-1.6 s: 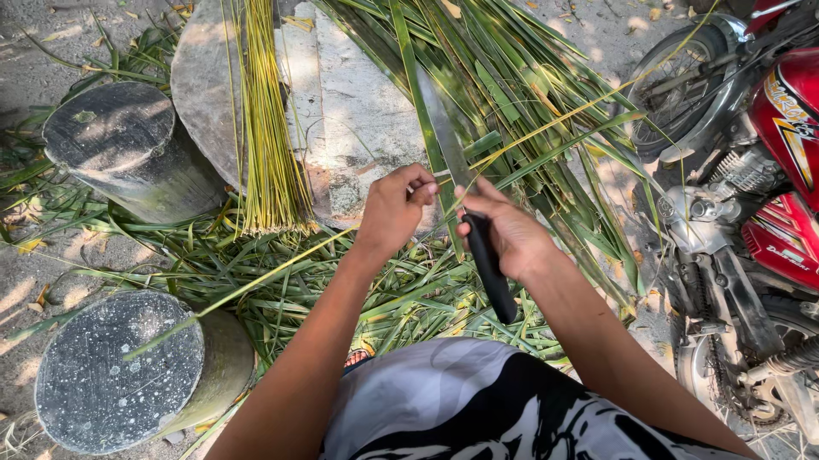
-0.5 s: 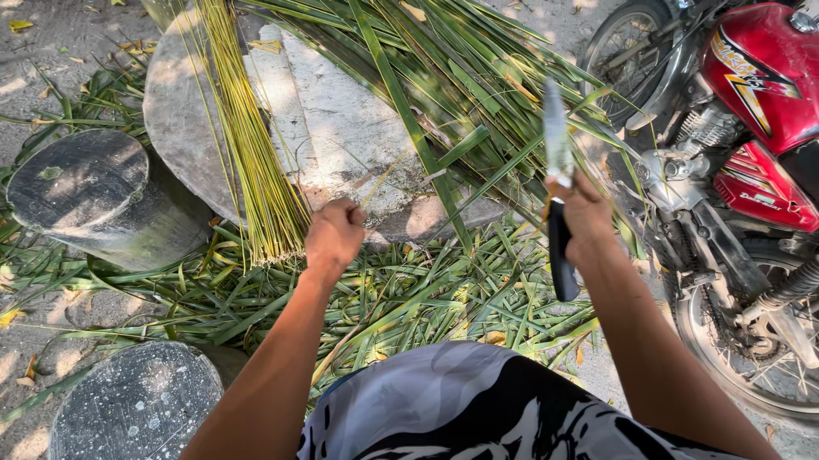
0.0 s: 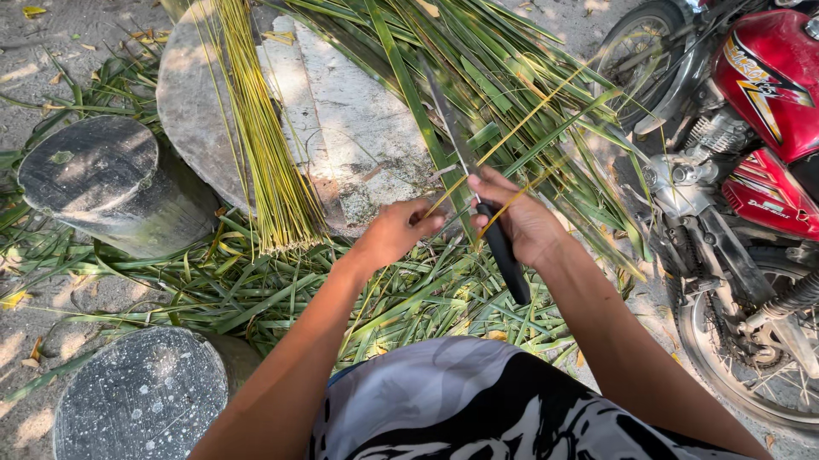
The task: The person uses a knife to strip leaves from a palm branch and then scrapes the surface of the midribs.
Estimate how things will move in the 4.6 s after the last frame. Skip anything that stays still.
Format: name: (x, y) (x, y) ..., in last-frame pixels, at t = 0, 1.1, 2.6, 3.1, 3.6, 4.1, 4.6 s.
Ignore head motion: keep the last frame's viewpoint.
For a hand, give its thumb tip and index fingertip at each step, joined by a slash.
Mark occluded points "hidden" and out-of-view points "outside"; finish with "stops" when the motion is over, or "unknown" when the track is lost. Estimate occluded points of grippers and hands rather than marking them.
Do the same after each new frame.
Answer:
black-handled knife: (476, 185) (495, 201) (541, 176) (442, 215) (509, 185) (532, 178) (460, 204)
thin yellow-green palm midrib: (438, 204) (435, 194) (402, 199) (424, 202) (412, 222) (411, 207) (412, 203)
left hand: (436, 223)/(437, 217) (393, 210)/(400, 212) (380, 205)/(385, 212) (415, 204)/(423, 212) (414, 218)/(419, 236) (407, 204)/(410, 216) (417, 197)/(421, 212)
right hand: (472, 179)/(469, 171) (490, 187)/(490, 179) (523, 167)/(532, 164) (436, 212)/(430, 197) (503, 177)/(509, 164) (529, 166)/(530, 162) (458, 202)/(456, 184)

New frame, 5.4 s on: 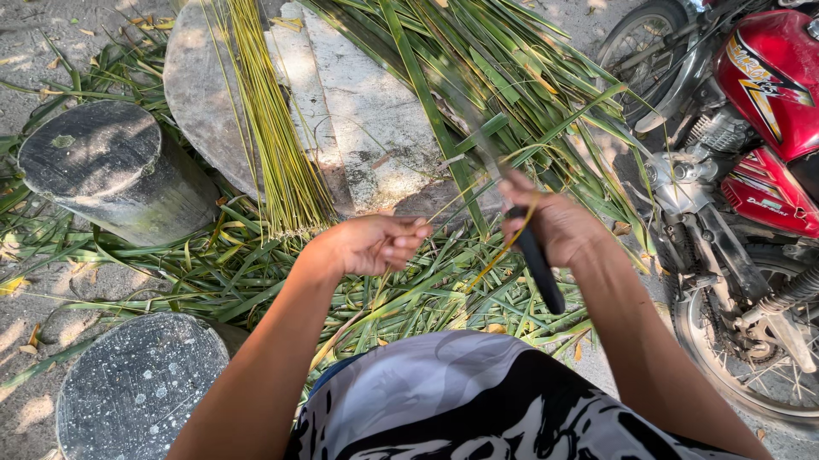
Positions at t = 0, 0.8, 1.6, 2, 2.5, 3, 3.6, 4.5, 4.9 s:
black-handled knife: (503, 189) (474, 198) (503, 184) (490, 182) (527, 172) (566, 182) (495, 173) (492, 156) (459, 237)
thin yellow-green palm midrib: (420, 227) (418, 218) (447, 162) (460, 174) (426, 178) (368, 173) (435, 176) (438, 185) (388, 197)
left hand: (418, 222)/(416, 233) (420, 220)/(414, 224) (443, 155)/(459, 176) (476, 167)/(468, 172) (440, 177)/(440, 184) (372, 176)/(376, 175) (449, 173)/(456, 179) (417, 208)/(430, 213) (307, 143)/(331, 140)
right hand: (504, 187)/(500, 170) (478, 202)/(468, 179) (501, 184)/(505, 163) (489, 181)/(493, 163) (525, 164)/(525, 150) (546, 177)/(560, 162) (503, 205)/(517, 169) (455, 167)/(454, 162) (438, 216)/(418, 215)

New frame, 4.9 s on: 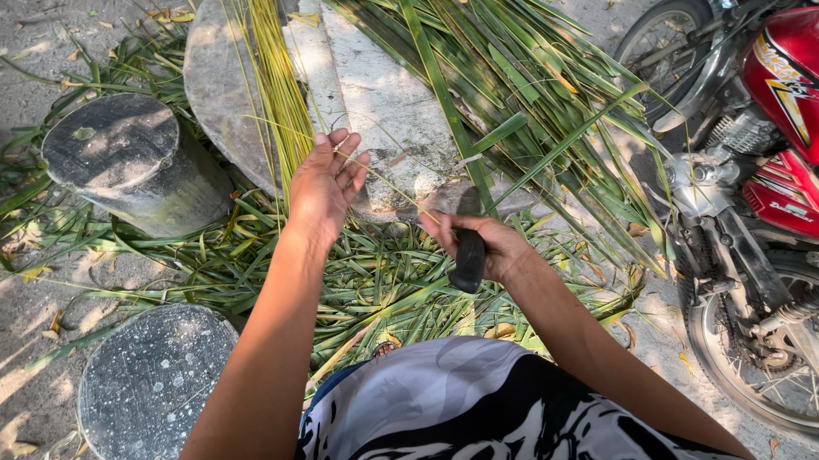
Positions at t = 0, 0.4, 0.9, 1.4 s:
black-handled knife: (470, 236) (464, 191) (517, 178) (472, 173)
thin yellow-green palm midrib: (399, 194) (417, 195) (394, 207) (390, 223)
left hand: (321, 138)/(345, 136) (402, 181)/(414, 181) (293, 216)/(309, 229) (427, 199)/(421, 207)
right hand: (449, 214)/(429, 212) (435, 192)/(428, 183) (484, 188)/(480, 174) (435, 191)/(435, 170)

